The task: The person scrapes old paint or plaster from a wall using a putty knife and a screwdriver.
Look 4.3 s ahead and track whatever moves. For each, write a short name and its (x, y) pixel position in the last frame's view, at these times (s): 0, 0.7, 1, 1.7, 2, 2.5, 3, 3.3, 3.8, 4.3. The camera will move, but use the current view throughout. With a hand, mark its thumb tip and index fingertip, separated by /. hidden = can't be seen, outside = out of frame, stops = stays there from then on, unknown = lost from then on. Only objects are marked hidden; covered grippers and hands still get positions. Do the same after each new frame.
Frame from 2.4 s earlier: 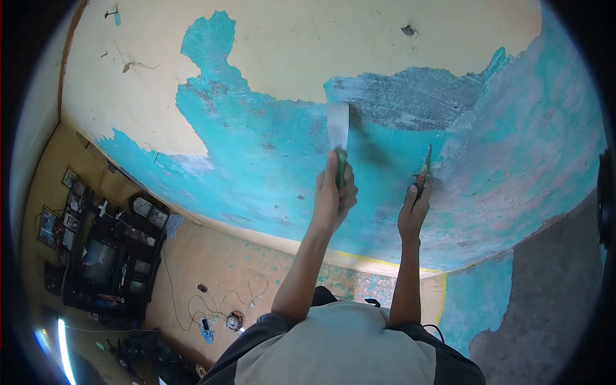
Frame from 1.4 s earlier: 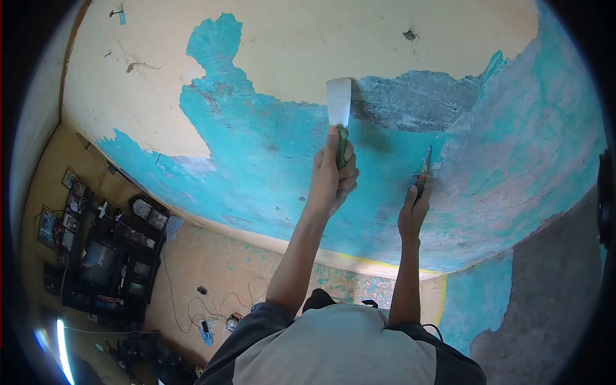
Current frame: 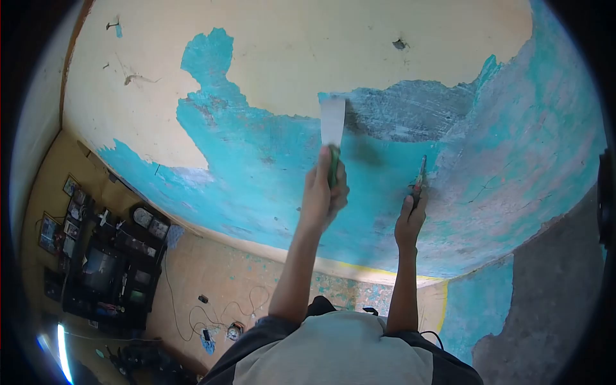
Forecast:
green-handled putty knife: (332, 142) (336, 140) (329, 117) (349, 139) (351, 138) (342, 108) (344, 149) (342, 140) (345, 154) (340, 127)
left hand: (322, 147)/(336, 176) (329, 145)/(343, 174) (321, 125)/(337, 156) (342, 142)/(355, 172) (345, 145)/(355, 175) (333, 112)/(347, 147) (337, 154)/(350, 181) (337, 147)/(348, 175) (340, 159)/(351, 185) (332, 132)/(344, 162)

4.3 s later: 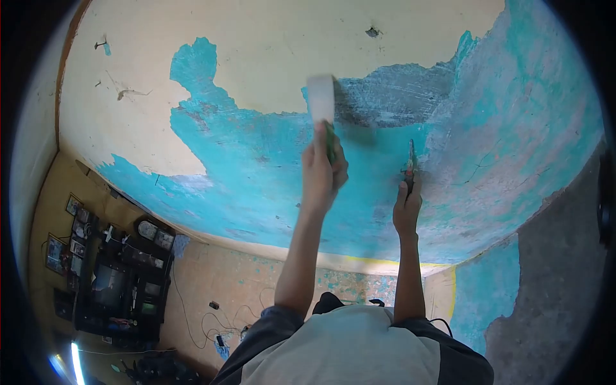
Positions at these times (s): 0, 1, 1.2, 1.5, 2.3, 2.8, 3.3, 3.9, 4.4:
green-handled putty knife: (324, 118) (323, 137) (314, 108) (318, 144) (317, 162) (318, 162) (313, 152) stops
screwdriver: (410, 167) (410, 168) (411, 167) (411, 167) (388, 220) (358, 222) (353, 218) (352, 221) (357, 219)
left hand: (317, 124)/(332, 152) (316, 140)/(333, 165) (306, 113)/(324, 139) (312, 151)/(331, 170) (308, 166)/(329, 177) (309, 165)/(330, 177) (303, 157)/(324, 173) (304, 156)/(327, 172) (308, 158)/(331, 173)
right hand: (403, 182)/(409, 168) (405, 182)/(411, 167) (404, 181)/(408, 171) (404, 182)/(408, 171) (384, 230)/(385, 222) (356, 229)/(356, 220) (351, 227)/(351, 218) (352, 230)/(351, 221) (358, 231)/(357, 222)

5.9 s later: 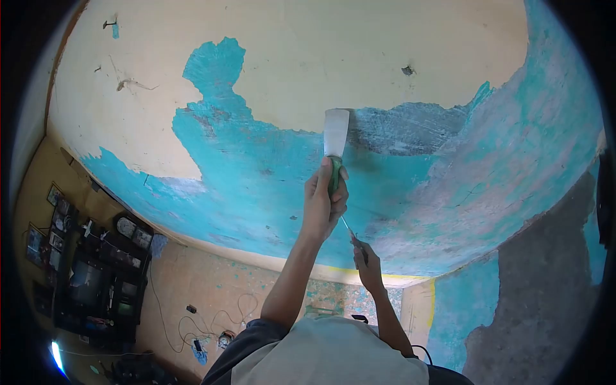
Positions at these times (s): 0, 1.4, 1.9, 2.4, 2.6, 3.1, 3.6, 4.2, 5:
green-handled putty knife: (334, 154) (324, 174) (326, 173) (323, 183) (319, 177) (327, 164) (325, 176) (325, 169) (327, 168)
screwdriver: (354, 239) (344, 245) (339, 248) (338, 254) (340, 255) (348, 249) (348, 246) (342, 248) (348, 250)
left hand: (323, 160)/(344, 180) (313, 182)/(338, 189) (317, 178)/(337, 193) (314, 187)/(336, 203) (310, 189)/(331, 181) (316, 176)/(338, 180) (315, 186)/(334, 191) (315, 179)/(335, 187) (318, 176)/(338, 185)
right hand: (357, 250)/(353, 242) (343, 251)/(341, 243) (337, 254)/(336, 247) (338, 260)/(337, 252) (340, 262)/(338, 254) (349, 256)/(346, 250) stops

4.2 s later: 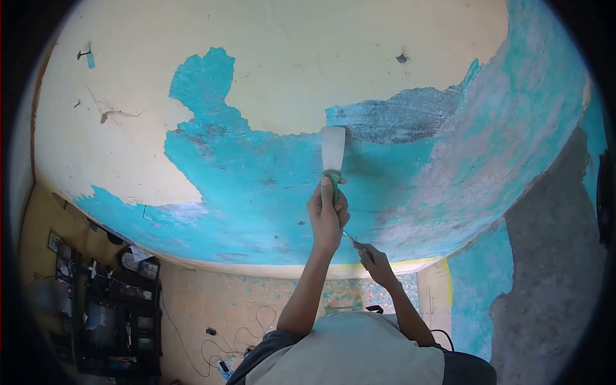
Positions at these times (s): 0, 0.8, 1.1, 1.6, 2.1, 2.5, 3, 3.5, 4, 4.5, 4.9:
green-handled putty knife: (332, 168) (334, 167) (338, 160) (337, 173) (333, 183) (329, 182) (333, 165) (332, 171) (331, 165) (332, 162) (333, 158)
left hand: (325, 180)/(345, 185) (327, 177)/(348, 182) (330, 170)/(352, 177) (330, 181)/(351, 187) (324, 191)/(345, 197) (320, 186)/(343, 196) (324, 173)/(346, 188) (323, 180)/(344, 195) (321, 169)/(343, 188) (321, 167)/(345, 186) (322, 164)/(345, 183)
right hand: (361, 252)/(357, 247) (365, 252)/(361, 246) (367, 252)/(363, 248) (371, 248)/(366, 245) (373, 247)/(367, 243) (366, 246)/(361, 243) stops

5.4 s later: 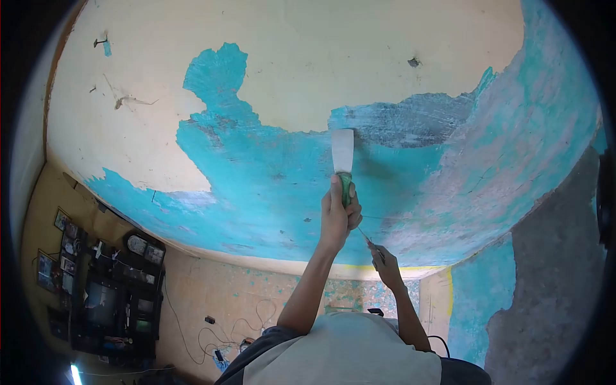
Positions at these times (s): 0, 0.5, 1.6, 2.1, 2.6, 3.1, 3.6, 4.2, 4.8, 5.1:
green-handled putty knife: (343, 170) (341, 157) (341, 152) (341, 162) (341, 174) (336, 158) (336, 158) (337, 171) (335, 158) (337, 153)
left hand: (331, 174)/(352, 194) (328, 160)/(350, 184) (327, 157)/(349, 183) (328, 167)/(348, 190) (328, 178)/(348, 200) (321, 163)/(341, 188) (322, 160)/(341, 187) (325, 173)/(342, 198) (321, 160)/(340, 187) (323, 155)/(342, 185)

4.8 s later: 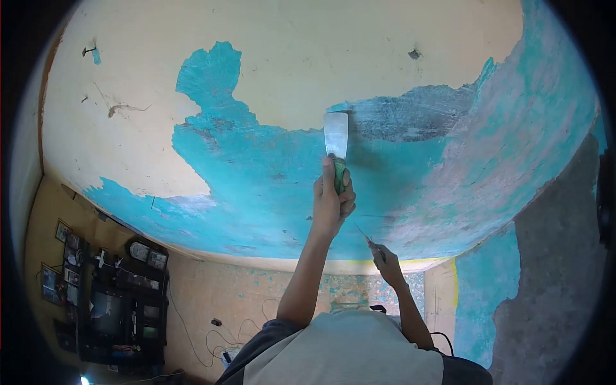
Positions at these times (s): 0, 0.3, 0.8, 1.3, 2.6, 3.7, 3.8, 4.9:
green-handled putty knife: (337, 155) (339, 150) (334, 153) (305, 184) (271, 173) (292, 250) (296, 250) (348, 240)
screwdriver: (371, 244) (370, 243) (371, 243) (368, 245) (348, 243) (315, 247) (310, 252) (312, 267)
left hand: (323, 158)/(344, 184) (325, 153)/(345, 183) (320, 157)/(340, 182) (297, 197)/(316, 184) (267, 181)/(286, 185) (296, 260)/(299, 253) (301, 260)/(308, 255) (309, 263)/(320, 261)
right hand: (374, 249)/(372, 246) (374, 251)/(371, 248) (373, 250)/(370, 247) (372, 252)/(369, 250) (351, 249)/(350, 247) (329, 258)/(322, 249) (325, 263)/(321, 246) (350, 244)/(343, 244)

